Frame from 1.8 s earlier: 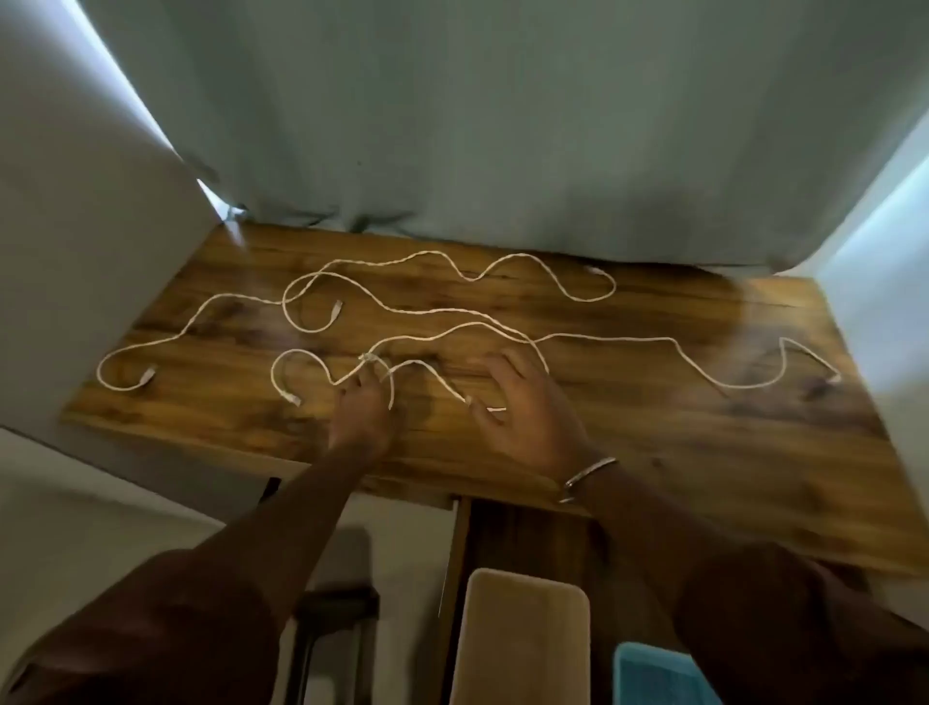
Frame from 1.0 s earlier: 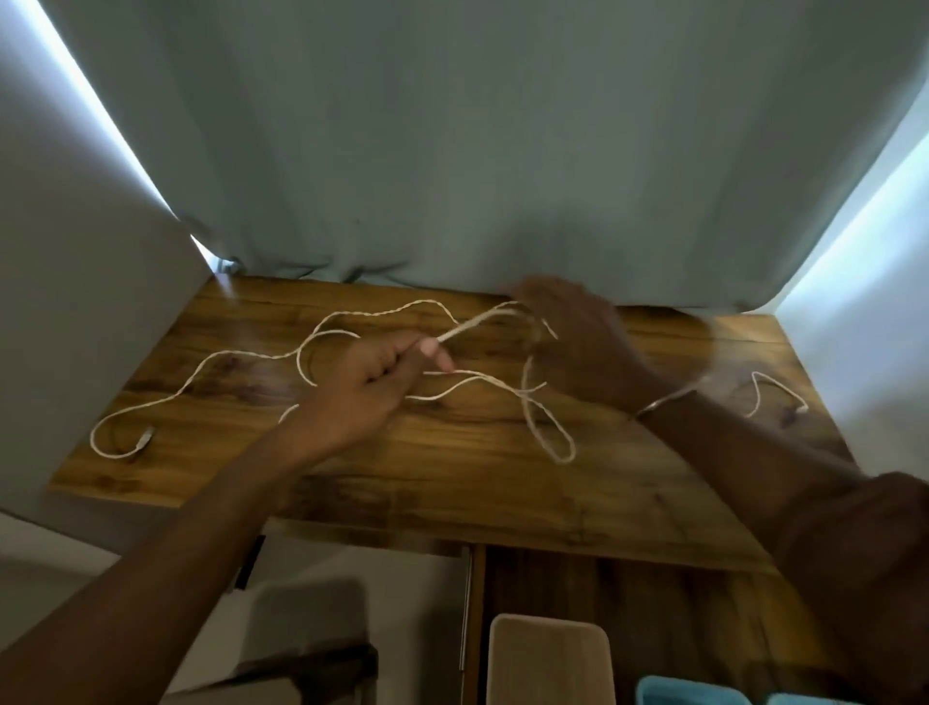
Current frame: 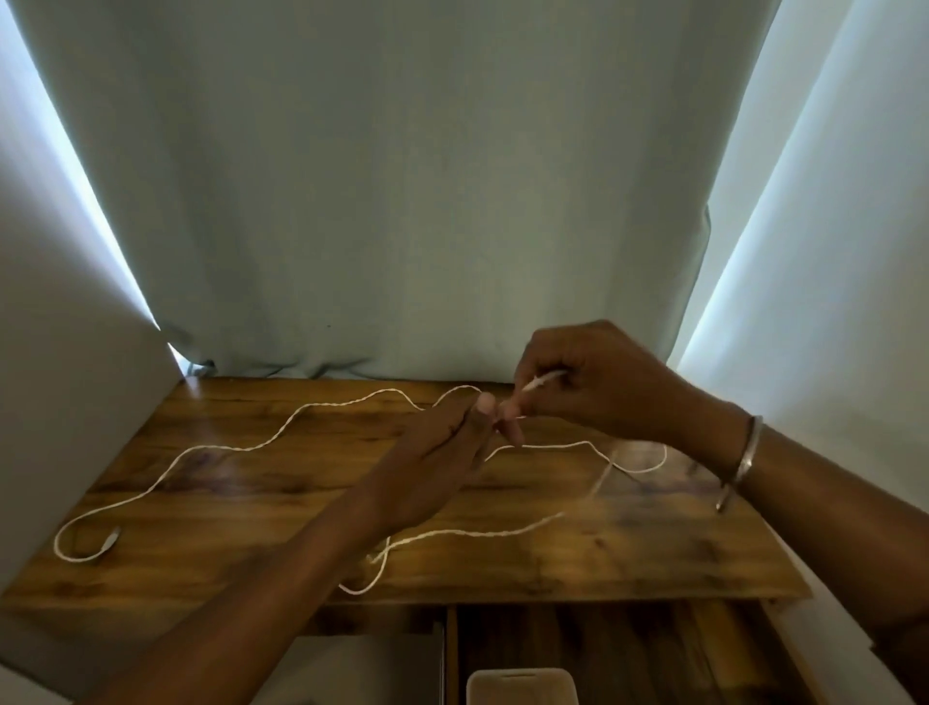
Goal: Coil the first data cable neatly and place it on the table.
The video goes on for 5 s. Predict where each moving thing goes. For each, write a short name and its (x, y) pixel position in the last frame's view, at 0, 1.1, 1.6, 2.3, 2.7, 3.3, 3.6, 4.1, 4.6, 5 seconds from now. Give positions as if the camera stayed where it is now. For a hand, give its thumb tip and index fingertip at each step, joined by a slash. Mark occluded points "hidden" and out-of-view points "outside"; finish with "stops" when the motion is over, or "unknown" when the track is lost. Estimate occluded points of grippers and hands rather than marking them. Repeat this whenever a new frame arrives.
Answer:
white data cable: (508, 429) (555, 341) (525, 351) (576, 319) (482, 305) (566, 326) (509, 338) (592, 424) (546, 362) (554, 422)
left hand: (489, 395)/(506, 441) (540, 311)/(559, 363) (534, 351)/(518, 363) (572, 285)/(605, 326) (488, 308)/(493, 291) (586, 327)/(593, 352) (521, 344)/(524, 346) (565, 370)/(563, 442) (541, 331)/(545, 376) (542, 382)/(527, 438)
right hand: (504, 394)/(516, 389) (563, 301)/(568, 327) (530, 401)/(537, 413) (540, 366)/(543, 372) (494, 440)/(490, 462) (555, 367)/(546, 390) (511, 443)/(511, 467) (593, 326)/(577, 333) (489, 499)/(473, 501) (581, 389)/(584, 407)

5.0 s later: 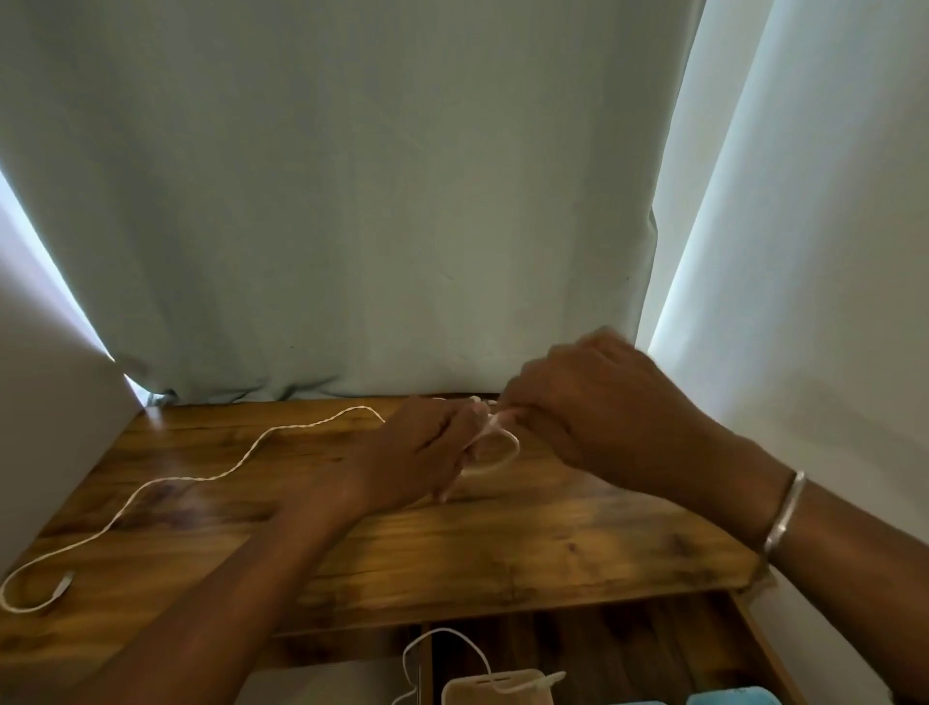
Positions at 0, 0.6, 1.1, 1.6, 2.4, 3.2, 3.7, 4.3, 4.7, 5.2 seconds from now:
white data cable: (488, 436) (477, 422) (443, 455) (500, 438) (522, 454) (486, 450) (504, 520) (521, 454) (536, 483) (510, 474)
left hand: (477, 396)/(466, 454) (470, 383)/(482, 401) (447, 410)/(459, 411) (493, 400)/(523, 406) (512, 423)/(513, 363) (470, 427)/(480, 410) (490, 483)/(499, 504) (503, 435)/(503, 412) (518, 457)/(526, 433) (500, 447)/(512, 429)
right hand: (508, 403)/(517, 419) (496, 365)/(492, 384) (570, 368)/(566, 372) (533, 405)/(515, 408) (529, 427)/(498, 435) (525, 409)/(511, 407) (602, 340)/(589, 331) (524, 484)/(500, 472) (535, 493)/(506, 478) (550, 436)/(509, 466)

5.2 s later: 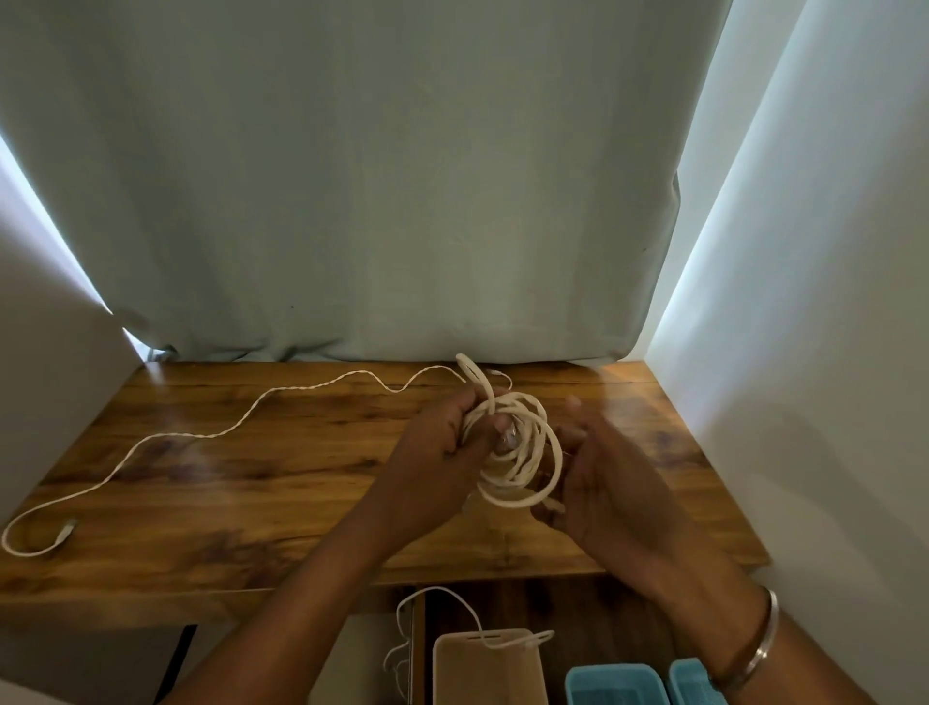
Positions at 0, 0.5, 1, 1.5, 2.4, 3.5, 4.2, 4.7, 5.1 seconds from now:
white data cable: (512, 443) (503, 426) (495, 425) (468, 435) (502, 506) (508, 482) (495, 478) (499, 472) (482, 463)
left hand: (503, 415)/(517, 397) (492, 397)/(511, 403) (474, 419)/(487, 414) (446, 412)/(447, 389) (495, 472)/(520, 452) (501, 448)/(517, 409) (480, 454)/(487, 418) (483, 448)/(489, 426) (475, 448)/(492, 432)
right hand: (557, 406)/(513, 435) (517, 438)/(507, 399) (575, 373)/(573, 372) (539, 428)/(535, 417) (583, 378)/(562, 375) (510, 482)/(511, 462) (496, 488)/(489, 470) (503, 479)/(521, 443) (498, 466)/(499, 459)

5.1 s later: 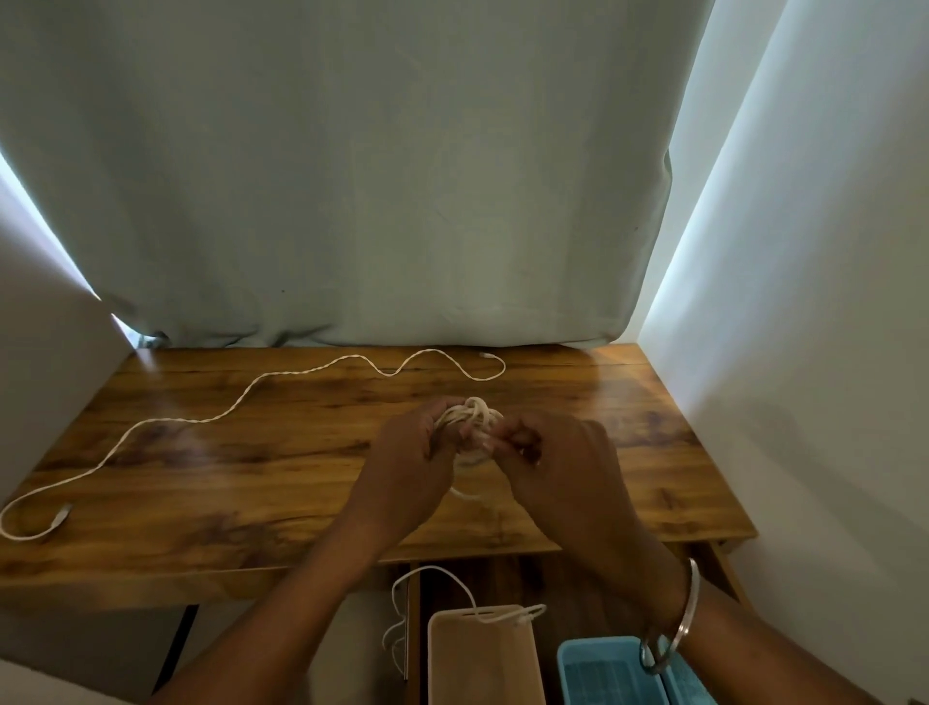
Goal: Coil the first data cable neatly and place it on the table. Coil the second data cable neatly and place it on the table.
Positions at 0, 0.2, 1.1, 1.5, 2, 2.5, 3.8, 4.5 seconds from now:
white data cable: (470, 436) (456, 416) (469, 407) (495, 442) (495, 460) (503, 495) (533, 493) (533, 493)
white data cable: (433, 568) (433, 568) (433, 568) (433, 568) (433, 568) (433, 568) (474, 625) (432, 641)
left hand: (463, 421)/(480, 406) (444, 389)/(455, 373) (448, 391)/(459, 376) (481, 432)/(487, 417) (477, 437)/(488, 424) (486, 477)/(499, 471) (492, 621)/(489, 615) (422, 634)/(405, 625)
right hand: (486, 438)/(487, 432) (481, 419)/(483, 407) (502, 401)/(491, 385) (529, 413)/(524, 419) (534, 431)/(523, 427) (536, 452)/(528, 464) (502, 586)/(492, 571) (458, 644)/(454, 627)

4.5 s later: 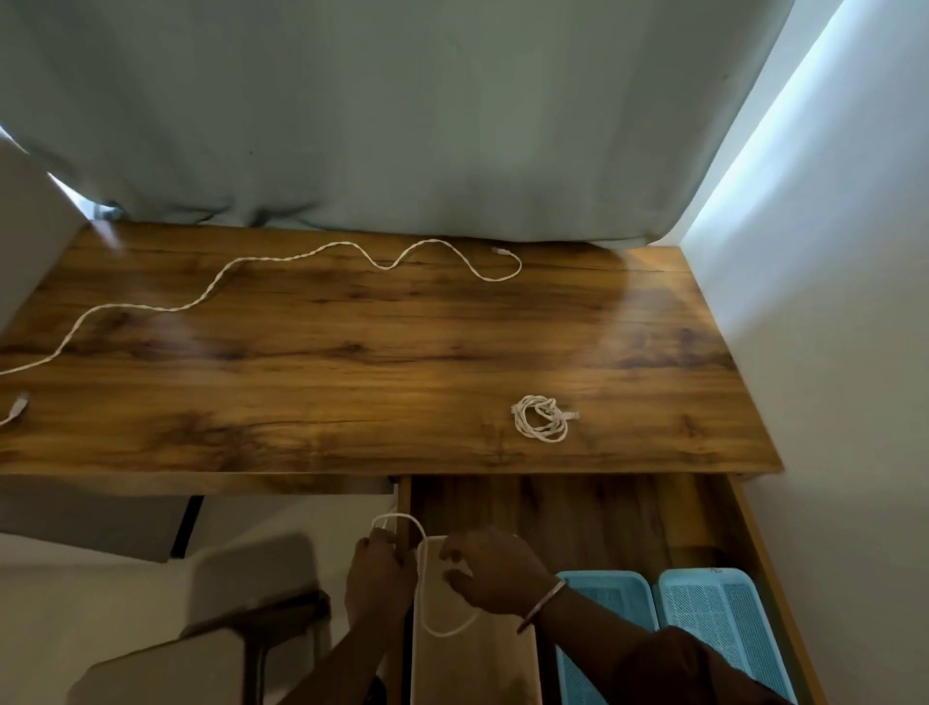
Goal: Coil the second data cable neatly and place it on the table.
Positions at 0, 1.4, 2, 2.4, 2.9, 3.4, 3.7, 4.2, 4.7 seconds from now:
white data cable: (421, 552) hidden outside hidden outside outside hidden outside outside
right hand: (447, 567)/(444, 546) outside outside unknown

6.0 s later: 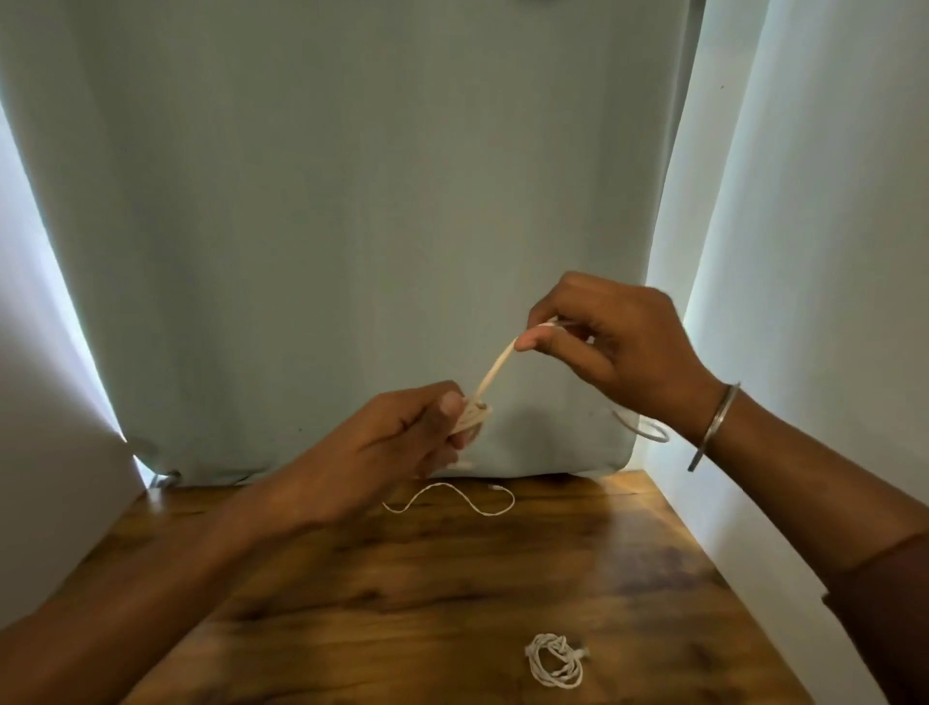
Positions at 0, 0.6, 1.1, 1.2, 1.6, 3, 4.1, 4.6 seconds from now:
white data cable: (476, 407) (479, 343) (444, 422) (473, 446) (496, 356) (495, 453) (499, 444) (515, 450)
left hand: (462, 392)/(457, 448) (496, 351)/(499, 352) (431, 414)/(428, 453) (459, 421)/(452, 473) (480, 330)/(509, 364) (477, 401)/(481, 441) (485, 414)/(491, 394) (494, 403)/(509, 403)
right hand: (523, 328)/(530, 325) (413, 493)/(421, 536) (534, 341)/(526, 339) (550, 318)/(544, 322) (475, 438)/(467, 486) (539, 413)/(520, 411) (496, 449)/(487, 454) (512, 433)/(532, 400)

